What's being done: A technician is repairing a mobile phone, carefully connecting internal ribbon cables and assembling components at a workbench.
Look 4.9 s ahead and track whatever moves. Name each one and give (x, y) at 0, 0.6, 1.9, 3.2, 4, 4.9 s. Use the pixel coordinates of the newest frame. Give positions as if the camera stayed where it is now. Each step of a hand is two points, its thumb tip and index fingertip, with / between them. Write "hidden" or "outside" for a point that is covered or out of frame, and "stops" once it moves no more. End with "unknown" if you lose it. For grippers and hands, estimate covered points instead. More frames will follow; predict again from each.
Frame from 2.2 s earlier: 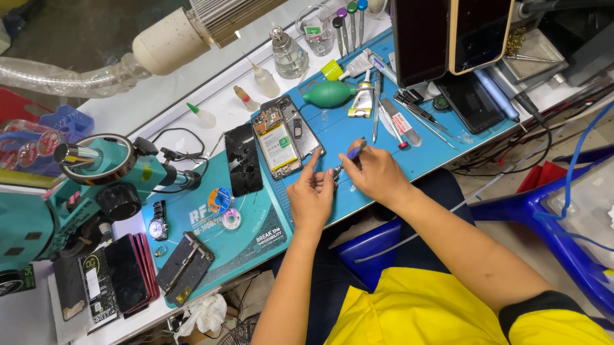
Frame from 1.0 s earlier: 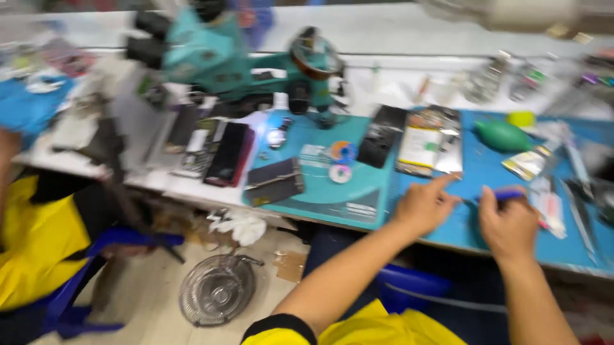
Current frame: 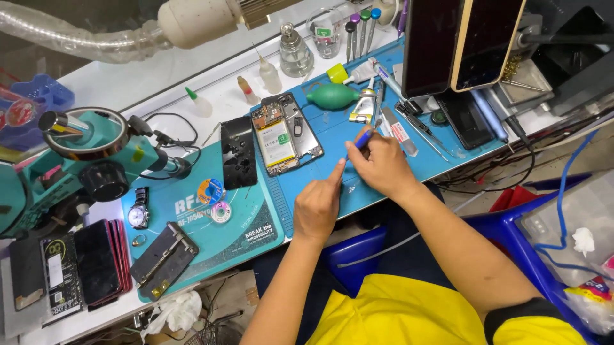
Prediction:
blue-handled scraper tool: (362, 141) (389, 136) (363, 152) (359, 164) stops
left hand: (337, 179)/(344, 161) (340, 179)/(341, 176) (339, 176)/(342, 177) (332, 171)/(334, 169) stops
right hand: (348, 144)/(360, 152) (378, 146)/(412, 89) (352, 158)/(356, 156) (345, 165)/(347, 163) (347, 162)/(350, 162) (349, 162)/(353, 162)

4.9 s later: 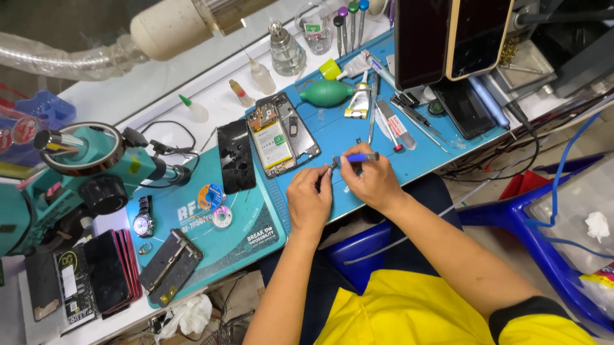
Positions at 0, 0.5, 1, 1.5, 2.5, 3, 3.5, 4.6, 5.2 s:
blue-handled scraper tool: (357, 158) (357, 159) (358, 160) (357, 161) (356, 162) (352, 162) (352, 164) (364, 134) (363, 145)
right hand: (343, 160)/(347, 160) (342, 161)/(346, 161) (344, 161)/(348, 161) (340, 163)/(345, 161) (341, 164)/(345, 161) (338, 166)/(343, 164) (338, 167)/(342, 166) (347, 150)/(365, 122) (348, 149)/(348, 147)

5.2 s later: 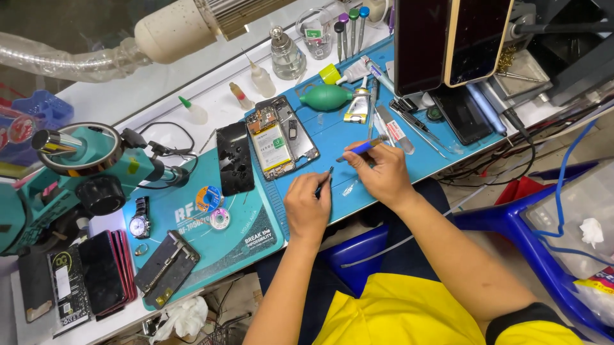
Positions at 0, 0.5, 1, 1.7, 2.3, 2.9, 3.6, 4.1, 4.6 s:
blue-handled scraper tool: (362, 149) (342, 150) (345, 147) (361, 144) (343, 158) (372, 142) (346, 152) stops
left hand: (326, 177)/(328, 176) (324, 178)/(327, 178) (331, 180)/(332, 181) (327, 182)/(325, 175) (327, 181)/(320, 173) (327, 179)/(318, 171) (324, 177)/(324, 163) (323, 178)/(324, 168) (324, 178)/(323, 173)
right hand: (346, 152)/(346, 150) (330, 157)/(337, 162) (334, 152)/(346, 157) (347, 149)/(351, 155) (333, 159)/(339, 160) (385, 137)/(368, 125) (336, 157)/(337, 158) stops

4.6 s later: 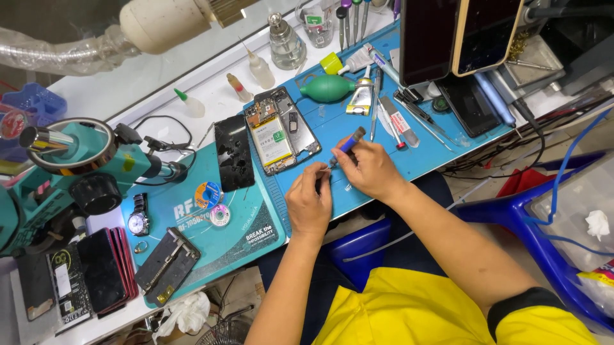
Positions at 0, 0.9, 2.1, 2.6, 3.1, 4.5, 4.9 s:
blue-handled scraper tool: (348, 145) (346, 150) (419, 131) stops
small phone circuit board: (330, 166) (327, 168) (319, 202) (325, 196) (344, 174) (357, 160) (343, 169)
opened phone with exposed battery: (270, 138) (270, 138) (270, 138) (270, 138) (268, 133) (260, 167) (297, 198)
left hand: (326, 173)/(326, 167) (319, 169)/(307, 158) (322, 209)/(299, 197) (324, 203)/(302, 185) (283, 136)/(237, 118) (289, 158)/(244, 153) (298, 188)/(272, 180)
right hand: (336, 150)/(337, 152) (335, 152)/(337, 152) (330, 200)/(326, 205) (333, 194)/(327, 194) (351, 182)/(352, 176) (356, 164)/(353, 151) (348, 162)/(335, 159)

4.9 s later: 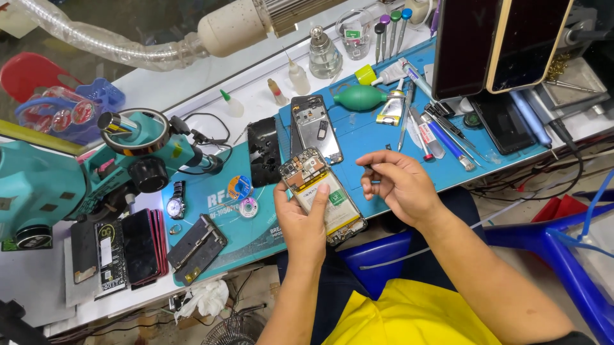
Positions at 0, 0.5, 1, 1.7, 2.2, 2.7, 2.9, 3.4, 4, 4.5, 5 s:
small phone circuit board: (369, 172) (355, 174) (364, 173) (364, 175) (362, 171) (379, 160) (368, 155) (372, 145) (369, 164) (363, 169) (364, 176)
opened phone with exposed battery: (322, 196) (330, 200) (333, 201) (335, 200) (333, 199) (333, 195) (345, 203) (344, 194) (297, 172) (297, 172) (293, 175)
left hand: (325, 186)/(301, 176) (355, 194)/(313, 177) (353, 193)/(317, 178) (354, 193)/(318, 177) (351, 191)/(317, 176) (338, 190)/(329, 178) (348, 199)/(343, 185) (348, 188)/(342, 176) (307, 181)/(277, 164) (336, 189)/(278, 160) (335, 192)/(270, 165)
right hand: (374, 167)/(362, 162) (350, 171)/(343, 169) (344, 173)/(343, 167) (350, 184)/(347, 175) (351, 178)/(344, 166) (379, 153)/(369, 142) (356, 159)/(355, 142) (358, 143)/(360, 127) (366, 171)/(371, 152) (362, 176)/(364, 157) (362, 179)/(363, 163)

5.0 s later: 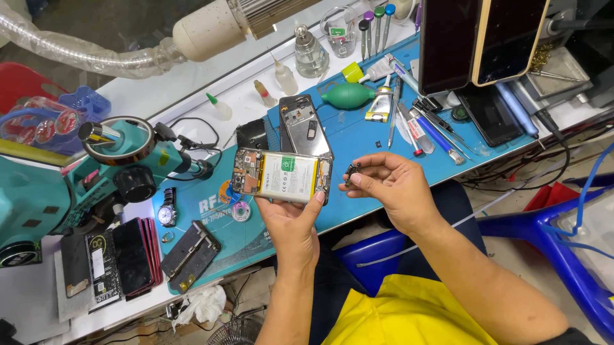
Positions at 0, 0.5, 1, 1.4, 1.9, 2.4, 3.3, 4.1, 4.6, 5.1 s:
small phone circuit board: (353, 173) (353, 197) hidden hidden hidden hidden hidden (358, 185) (366, 179) (361, 188)
opened phone with exposed battery: (282, 176) (283, 179) (291, 182) (291, 180) (307, 180) (313, 179) (320, 181) (312, 182) (293, 183) (284, 181)
left hand: (325, 191)/(259, 167) (329, 198)/(263, 177) (334, 201)/(264, 181) (327, 200)/(260, 176) (330, 200)/(275, 165) (335, 205)/(281, 169) (339, 207)/(284, 171) (339, 199)/(290, 172) (316, 189)/(261, 172) (308, 188)/(249, 176)
right hand: (351, 177)/(352, 161) (336, 197)/(334, 187) (340, 191)/(340, 193) (356, 173)/(351, 179) (348, 193)/(347, 197) (359, 183)/(350, 188) (360, 190)/(360, 196) (358, 187)/(348, 182) (367, 178)/(368, 180) (363, 184)/(359, 194)

